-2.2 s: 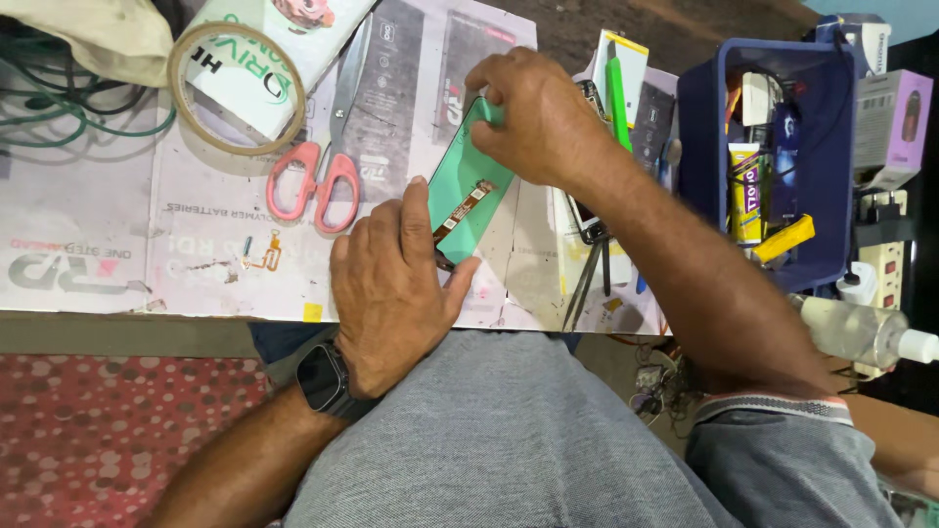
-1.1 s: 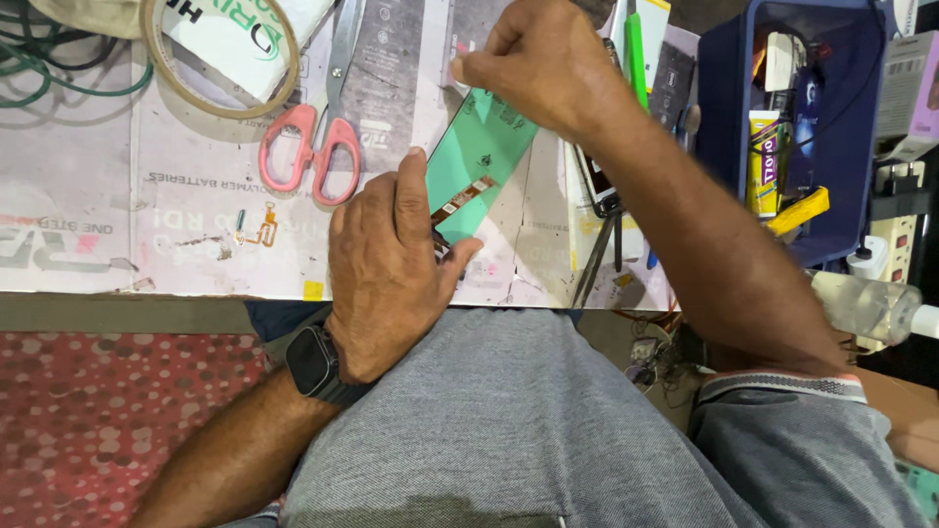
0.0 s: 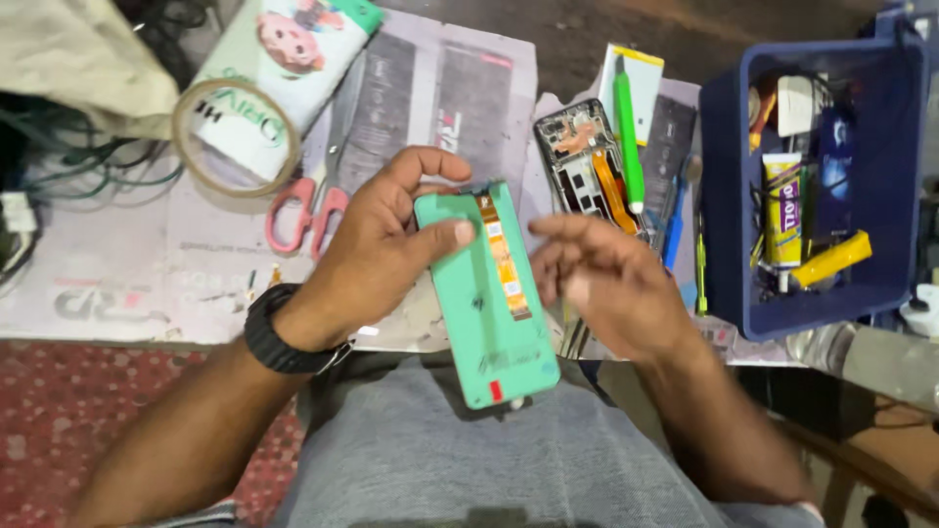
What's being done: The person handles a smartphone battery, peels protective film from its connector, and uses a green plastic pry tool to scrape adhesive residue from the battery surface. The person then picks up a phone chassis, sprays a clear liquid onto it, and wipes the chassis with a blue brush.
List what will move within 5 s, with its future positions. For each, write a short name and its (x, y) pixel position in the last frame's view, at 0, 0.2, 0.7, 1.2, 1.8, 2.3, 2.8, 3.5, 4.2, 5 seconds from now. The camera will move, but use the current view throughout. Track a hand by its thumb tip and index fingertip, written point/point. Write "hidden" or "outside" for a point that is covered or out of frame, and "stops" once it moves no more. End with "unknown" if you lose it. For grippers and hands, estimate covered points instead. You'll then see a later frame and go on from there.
green-backed phone display panel with orange flex cable: (487, 295) (490, 323) (486, 323) (485, 308) (484, 309) (484, 309) (482, 309) (481, 302) stops
left hand: (470, 235)/(471, 179) (494, 252)/(497, 208) (503, 256)/(505, 222) (500, 246)/(503, 213) (501, 250)/(498, 221) (496, 251)/(502, 218) (495, 250)/(499, 217) (496, 245)/(492, 206) (494, 235)/(488, 203) (495, 239)/(483, 201)
right hand: (570, 287)/(534, 227) (561, 190)/(538, 187) (525, 211)/(518, 224) (522, 206)/(516, 222) (519, 211)/(514, 222) (521, 208)/(514, 222) (514, 204)/(508, 215) (505, 193)/(504, 206) (498, 190)/(493, 198) (495, 202)/(496, 209)

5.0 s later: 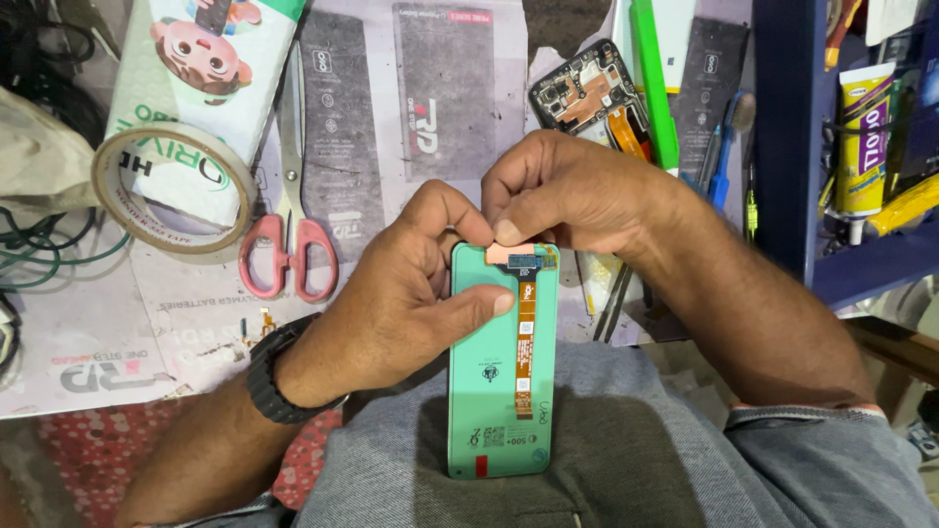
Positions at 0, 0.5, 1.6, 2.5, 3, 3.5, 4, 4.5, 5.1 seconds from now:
green-backed phone display panel with orange flex cable: (502, 361) (502, 362) (501, 370) (503, 372) (505, 379) stops
left hand: (504, 294)/(485, 248) (503, 294)/(482, 250) (504, 304)/(483, 255) (506, 304)/(489, 255) (509, 312)/(496, 262) (498, 297)/(489, 256) (496, 268)/(495, 249) (481, 276)/(487, 251) (482, 269)/(483, 257)
right hand: (502, 231)/(505, 235) (493, 233)/(506, 234) (506, 236)/(511, 244) (508, 241)/(509, 249) (515, 250)/(511, 254) (504, 255)/(506, 257) (504, 262)/(512, 262) (506, 270)/(506, 264) (501, 277)/(505, 265)

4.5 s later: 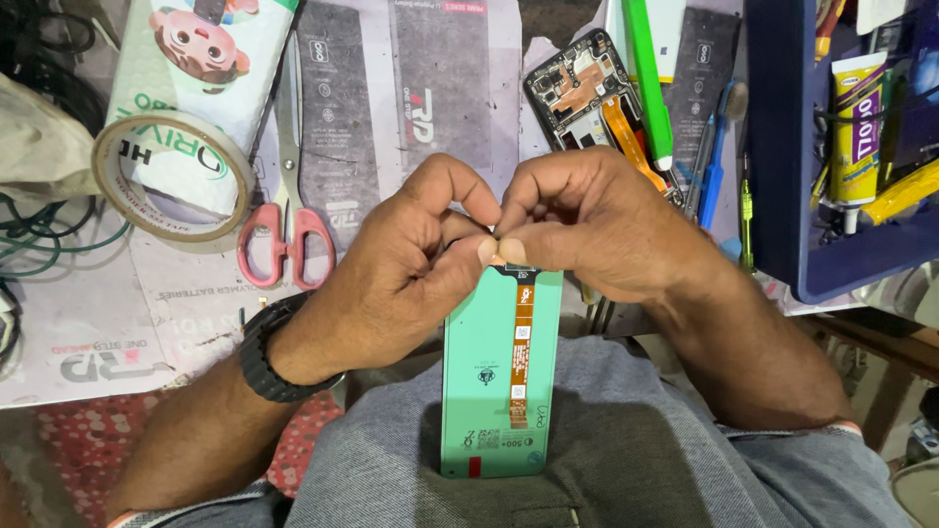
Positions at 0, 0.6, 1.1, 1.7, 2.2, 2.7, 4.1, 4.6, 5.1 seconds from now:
left hand: (480, 252)/(487, 227) (481, 244)/(482, 233) (481, 241)/(476, 234) (479, 240)/(474, 231) (476, 240)/(475, 231) (474, 240)/(479, 234) (466, 250)/(474, 219) (466, 276)/(477, 195) (470, 275)/(482, 197)
right hand: (505, 248)/(506, 242) (501, 255)/(505, 243) (499, 259)/(497, 244) (511, 262)/(501, 245) (526, 250)/(501, 230) (517, 237)/(509, 240) (517, 245)/(503, 242) (497, 243)/(504, 245) (488, 254)/(505, 251)

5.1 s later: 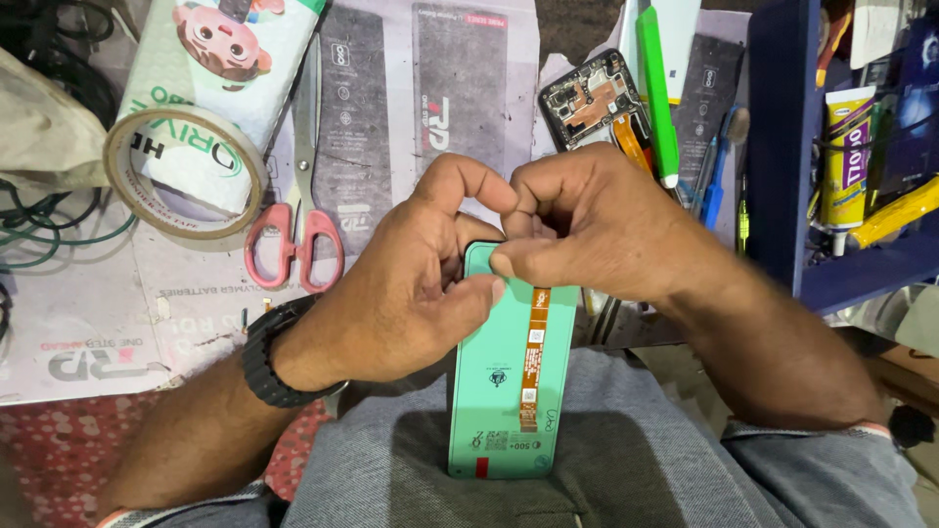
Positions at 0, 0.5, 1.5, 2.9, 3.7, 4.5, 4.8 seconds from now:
green-backed phone display panel with orange flex cable: (512, 359) (510, 361) (502, 355) (504, 354) (507, 223) (507, 237) (507, 248)
left hand: (490, 283)/(506, 207) (500, 273)/(506, 203) (500, 251)/(499, 203) (487, 248)/(492, 200) (428, 150)/(414, 113) (443, 150)/(440, 122) (450, 153)/(450, 132)
right hand: (505, 263)/(522, 260) (540, 253)/(516, 248) (512, 246)/(505, 243) (525, 234)/(503, 232) (628, 255)/(575, 189) (554, 264)/(542, 251) (547, 245)/(542, 224)

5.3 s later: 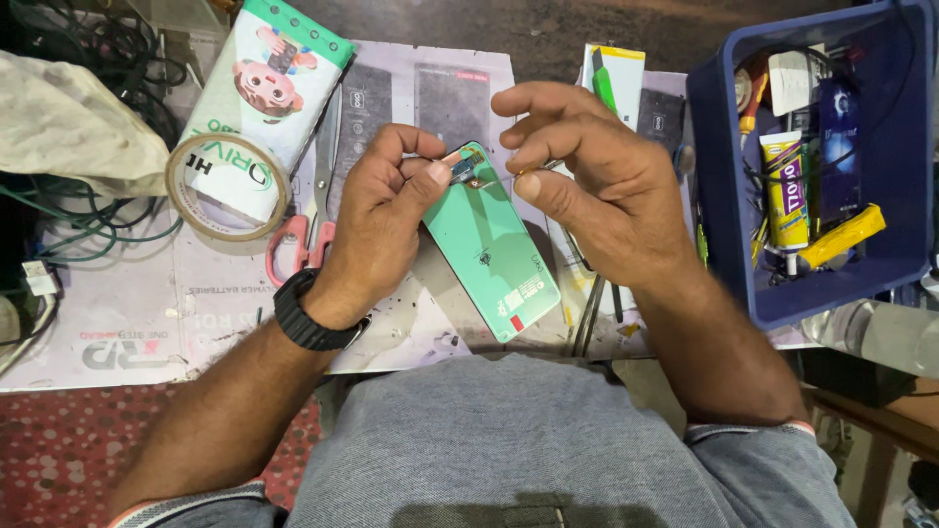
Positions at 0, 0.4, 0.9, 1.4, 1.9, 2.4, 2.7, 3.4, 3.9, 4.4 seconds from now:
green-backed phone display panel with orange flex cable: (487, 242) (487, 252) (495, 259) (495, 256) (498, 257) (501, 258) (500, 274) (498, 279) stops
left hand: (443, 166)/(444, 153) (449, 175)/(451, 164) (453, 197)/(454, 163) (461, 199)/(454, 167) (451, 198)/(451, 160) (459, 199)/(452, 158) (464, 217)/(462, 167) (475, 239)/(472, 173) stops
right hand: (517, 191)/(517, 178) (522, 152)/(521, 110) (485, 194)/(486, 192) (477, 197)/(488, 196) (483, 195)/(472, 188) (481, 199)/(480, 202) (489, 200)/(482, 203) (500, 210)/(493, 207) (488, 219)/(490, 218) (490, 225)/(489, 222)

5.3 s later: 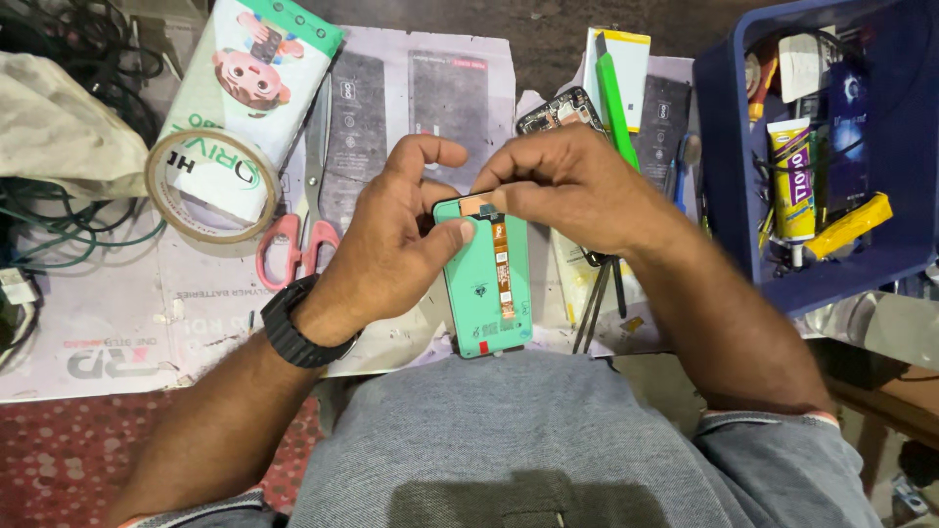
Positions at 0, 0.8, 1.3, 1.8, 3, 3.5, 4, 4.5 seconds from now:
green-backed phone display panel with orange flex cable: (484, 276) (487, 265) (492, 243) (487, 219) (506, 265) (487, 273) (507, 292) (506, 236)
left hand: (464, 226)/(460, 158) (468, 190)/(466, 201) (450, 182)/(453, 184) (418, 154)/(423, 167) (489, 271)/(497, 258) (495, 261)/(503, 250) (487, 361)/(499, 273) (500, 287)/(484, 229)
right hand: (493, 202)/(476, 197) (493, 222)/(490, 215) (514, 237)/(503, 234) (553, 246)/(527, 235) (567, 273)/(533, 215) (533, 247)/(523, 215) (584, 267)/(591, 261) (627, 239)/(612, 206)

